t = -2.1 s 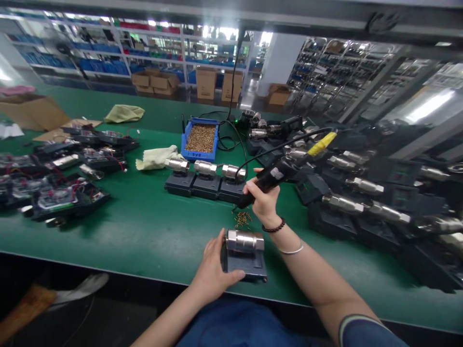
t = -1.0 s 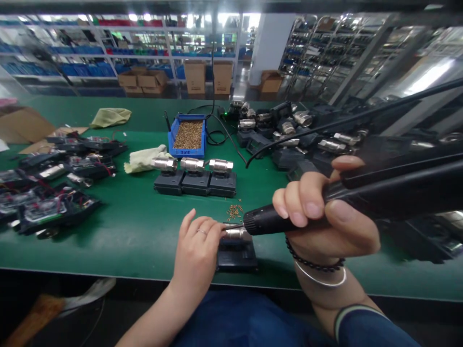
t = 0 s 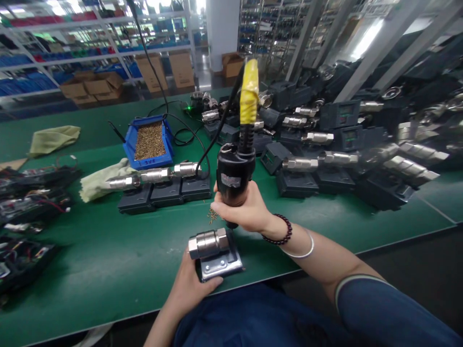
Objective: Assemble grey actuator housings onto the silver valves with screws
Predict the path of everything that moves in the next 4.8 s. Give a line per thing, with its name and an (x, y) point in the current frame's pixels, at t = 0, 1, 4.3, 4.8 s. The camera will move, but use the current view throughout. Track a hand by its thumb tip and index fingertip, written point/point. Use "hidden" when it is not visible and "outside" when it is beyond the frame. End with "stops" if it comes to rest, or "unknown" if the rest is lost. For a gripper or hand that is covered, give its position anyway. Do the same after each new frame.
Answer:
black electric screwdriver: (234, 181) (224, 180) hidden hidden
right hand: (209, 207)/(218, 197) (209, 208)/(202, 185) unknown

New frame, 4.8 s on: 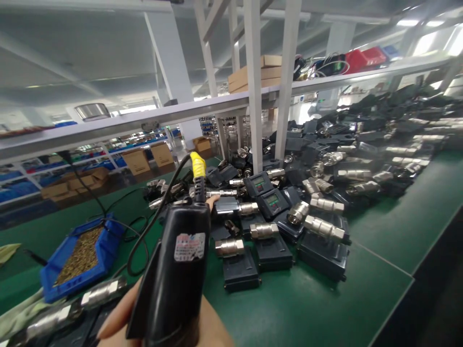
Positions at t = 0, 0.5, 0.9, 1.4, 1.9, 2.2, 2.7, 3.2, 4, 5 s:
black electric screwdriver: hidden (199, 284) (198, 279) (179, 284) (172, 281) (189, 253) (176, 244) (157, 266) outside outside
grey actuator housing with silver valve: (107, 307) (107, 307) (107, 307) (107, 307) (107, 307) (107, 315) outside outside outside outside

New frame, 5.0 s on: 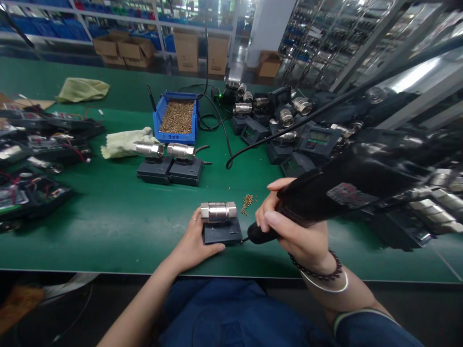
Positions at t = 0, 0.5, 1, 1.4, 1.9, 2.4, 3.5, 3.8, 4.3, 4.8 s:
black electric screwdriver: (329, 193) (296, 196) (271, 149) (303, 147) (253, 179) (210, 145) (206, 146) (200, 147) (202, 152) (304, 176)
left hand: (219, 245)/(212, 212) (221, 245)/(213, 212) (221, 246)/(214, 213) (186, 219)/(191, 210) (195, 218)/(201, 217) (224, 242)/(202, 207) (225, 244)/(202, 207) (226, 246)/(203, 207) (220, 242)/(200, 205) (218, 232)/(199, 203)
right hand: (262, 215)/(269, 190) (248, 228)/(246, 193) (245, 153)/(252, 144) (264, 148)/(277, 130) (237, 176)/(256, 133) (184, 164)/(189, 146) (189, 172)/(190, 154) (183, 175)/(187, 159) (191, 175)/(186, 149) (274, 181)/(283, 167)

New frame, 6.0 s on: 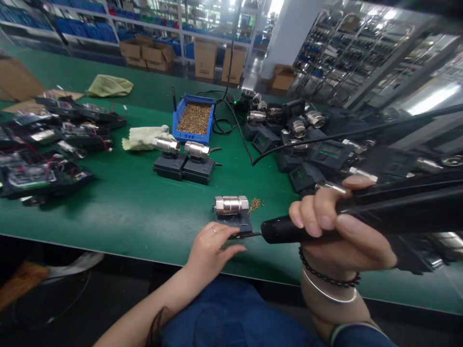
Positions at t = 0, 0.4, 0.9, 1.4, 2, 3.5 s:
black electric screwdriver: (369, 210) (296, 193) (265, 180) (251, 181) (295, 179) (374, 167)
grey actuator housing with silver valve: (233, 215) (231, 218) (224, 220) (217, 223) (211, 213) (216, 211)
left hand: (239, 243)/(236, 234) (225, 248)/(223, 204) unknown
right hand: (337, 215)/(351, 185) (242, 213)/(248, 186) (212, 215)/(219, 199) (218, 218)/(212, 188) (265, 183)/(272, 171) (299, 178)/(315, 157)

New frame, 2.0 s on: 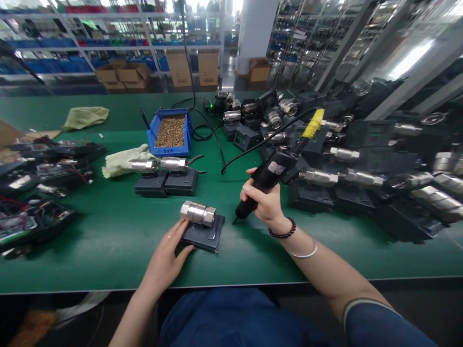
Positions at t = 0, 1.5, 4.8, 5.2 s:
black electric screwdriver: (269, 177) (319, 162) outside (383, 138)
left hand: (187, 243)/(188, 221) (202, 234)/(195, 229) (273, 211)/(275, 206) (175, 172)/(176, 157)
right hand: (242, 188)/(247, 174) (256, 184)/(266, 160) outside/(410, 129) (340, 137)/(346, 126)

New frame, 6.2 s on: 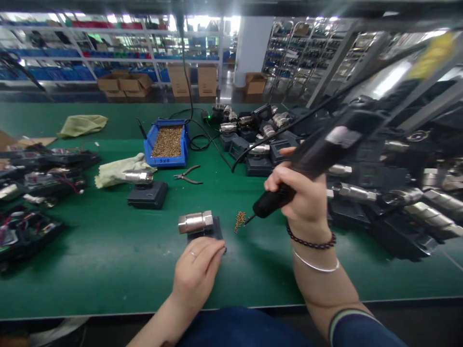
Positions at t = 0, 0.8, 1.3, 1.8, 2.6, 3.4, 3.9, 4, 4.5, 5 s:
black electric screwdriver: (315, 159) (327, 198) (256, 195) (237, 201) (242, 176) (356, 195) (339, 206) (328, 207) (213, 157) (200, 167)
grey actuator housing with silver valve: (202, 232) (202, 233) (203, 233) (203, 234) (209, 234) (216, 229) (216, 229) (216, 229) (223, 232) (223, 234)
left hand: (218, 248)/(227, 241) (218, 252)/(212, 254) (205, 243)/(198, 222) (205, 244)/(200, 224) (210, 243)/(203, 224) (244, 246)/(246, 243) (236, 249)/(242, 248) (231, 255)/(235, 250) (220, 249)/(197, 218) (223, 251)/(198, 218)
right hand: (274, 170)/(280, 156) (268, 212)/(276, 186) (216, 218)/(219, 202) (205, 236)/(210, 227) (225, 186)/(227, 177) (322, 187)/(333, 188) (317, 195)/(318, 180) (313, 202)/(314, 185) (188, 173)/(194, 155) (180, 181)/(186, 166)

